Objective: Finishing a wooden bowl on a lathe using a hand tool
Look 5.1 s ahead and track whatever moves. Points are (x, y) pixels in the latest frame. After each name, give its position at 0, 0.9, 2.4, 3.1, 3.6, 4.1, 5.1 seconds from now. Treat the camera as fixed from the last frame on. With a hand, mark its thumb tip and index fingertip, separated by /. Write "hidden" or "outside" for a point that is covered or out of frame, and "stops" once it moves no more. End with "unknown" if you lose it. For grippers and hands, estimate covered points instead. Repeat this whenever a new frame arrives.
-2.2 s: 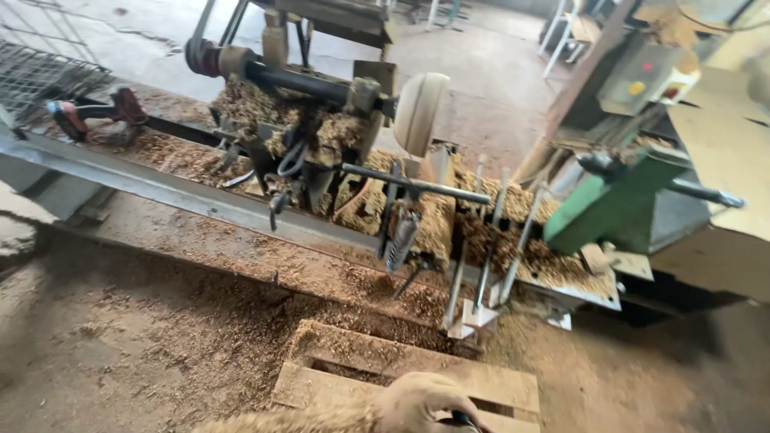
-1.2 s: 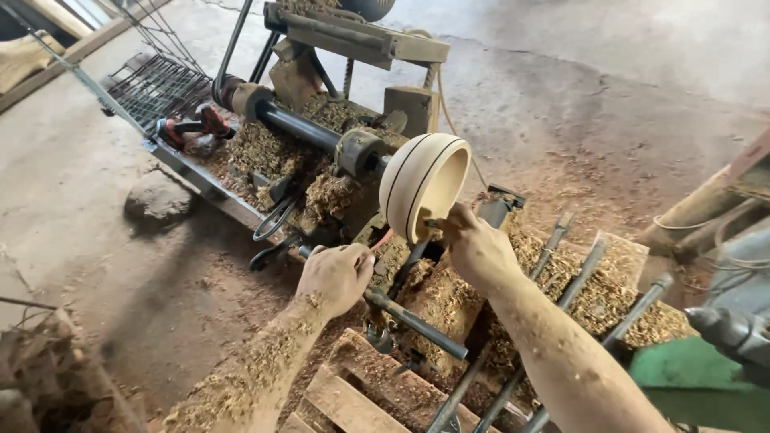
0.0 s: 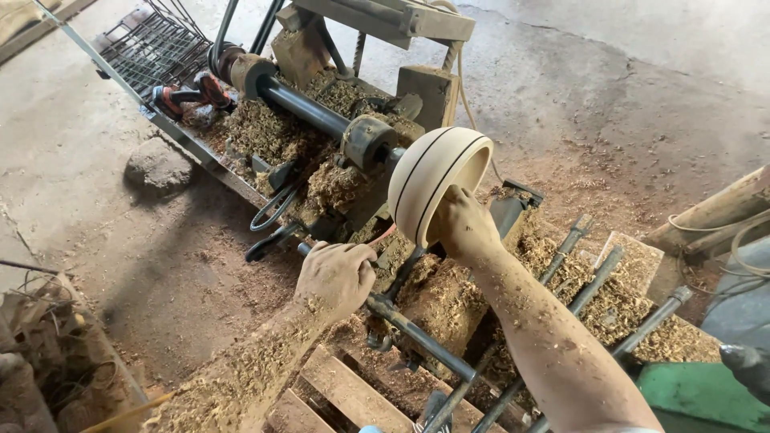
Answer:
left hand: (368, 266)/(375, 264) (359, 270)/(361, 274) (373, 267)/(382, 269) (370, 266)/(377, 268) (365, 265)/(373, 268) (368, 265)/(375, 267) (376, 265)/(387, 267)
right hand: (438, 221)/(446, 223) (430, 223)/(440, 220) (430, 217)/(435, 210) (449, 218)/(451, 205) (451, 231)/(453, 215) (436, 226)/(444, 224) (430, 215)/(430, 208)

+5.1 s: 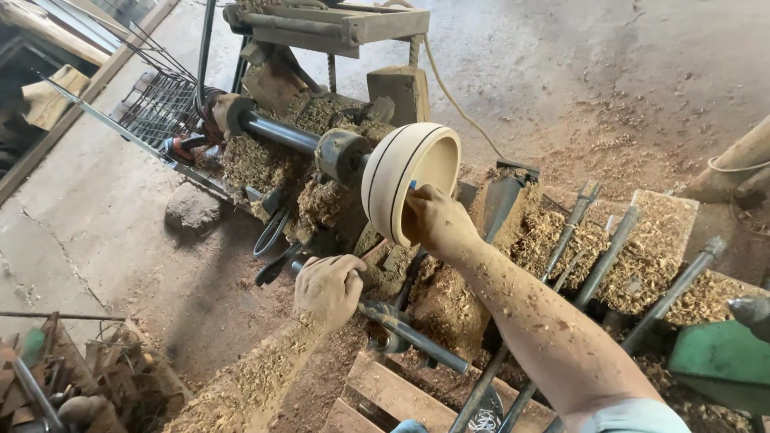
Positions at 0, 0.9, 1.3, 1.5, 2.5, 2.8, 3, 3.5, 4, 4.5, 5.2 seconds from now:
small folded piece of sandpaper: (413, 185) (417, 185) (414, 191) hidden hidden hidden hidden (413, 226) (446, 268) (420, 215) (411, 198)
metal tool rest bar: (378, 315) (377, 313) (379, 313) (378, 314) (368, 315) (353, 316) (361, 315) (361, 310) (364, 309) (363, 312) (371, 307)
left hand: (353, 273)/(365, 273) (349, 274)/(359, 274) (349, 273)/(357, 272) (348, 272)/(358, 273) (334, 282)/(334, 282) (319, 287)/(317, 290) (328, 284)/(325, 287) (328, 281)/(329, 285) (335, 290)/(342, 291) (447, 305)/(451, 279) (447, 303)/(460, 276)
right hand: (408, 213)/(408, 206) (428, 214)/(427, 214) (403, 217)/(409, 217) (399, 216)/(406, 217) (434, 225)/(433, 227) (446, 231)/(443, 226) (447, 227)/(441, 226) (425, 240)/(420, 234) (460, 291)/(446, 259) (432, 236)/(422, 230) (424, 221)/(422, 218)

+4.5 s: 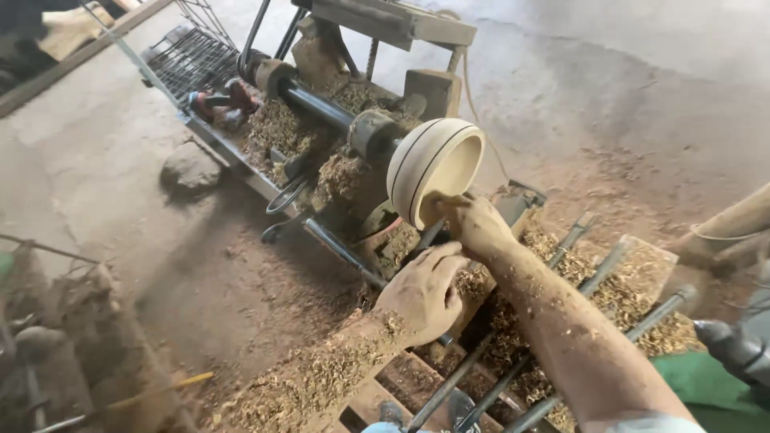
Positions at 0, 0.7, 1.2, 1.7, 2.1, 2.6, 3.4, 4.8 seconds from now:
small folded piece of sandpaper: (440, 202) (434, 186) (433, 177) hidden hidden hidden hidden hidden
left hand: (454, 284)/(464, 260) (459, 278)/(475, 257) (462, 276)/(485, 259) (460, 278)/(484, 255) (461, 279)/(483, 259) (463, 279)/(488, 259) (459, 279)/(486, 250) (453, 278)/(474, 243)
right hand: (448, 224)/(439, 217) (441, 210)/(439, 207) (439, 208)/(427, 185) (431, 206)/(423, 175) (436, 211)/(424, 179) (438, 209)/(425, 182) (432, 206)/(423, 182) (425, 204)/(421, 186)

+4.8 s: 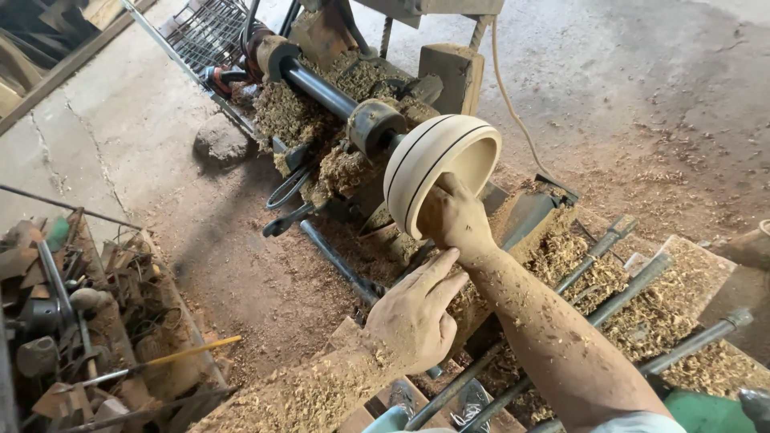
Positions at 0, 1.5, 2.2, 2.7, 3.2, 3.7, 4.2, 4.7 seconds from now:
small folded piece of sandpaper: hidden hidden (434, 212) (436, 207) (439, 202) (441, 197) (475, 261) (430, 224)
left hand: (437, 312)/(464, 272) (428, 316)/(441, 277) (417, 320)/(427, 290) (404, 314)/(424, 300) (422, 324)/(431, 315) (431, 318)/(452, 286) (436, 320)/(448, 295) (437, 320)/(440, 304)
right hand: (425, 208)/(422, 187) (439, 222)/(438, 221) (452, 240)/(436, 226) (447, 229)/(422, 235) (421, 220)/(424, 225) (438, 228)/(436, 213) (473, 280)/(464, 246) (454, 249)/(440, 222)

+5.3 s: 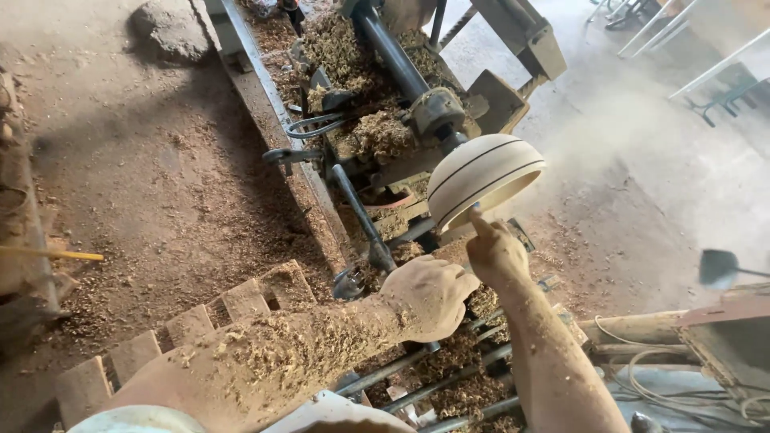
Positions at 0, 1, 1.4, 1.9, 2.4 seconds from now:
small folded piece of sandpaper: (475, 208) (477, 207) (473, 214) (467, 222) hidden
right hand: (470, 243)/(465, 213) (471, 246)/(472, 213) (459, 244)/(457, 215) (469, 247)/(459, 231) (491, 229)/(480, 204)

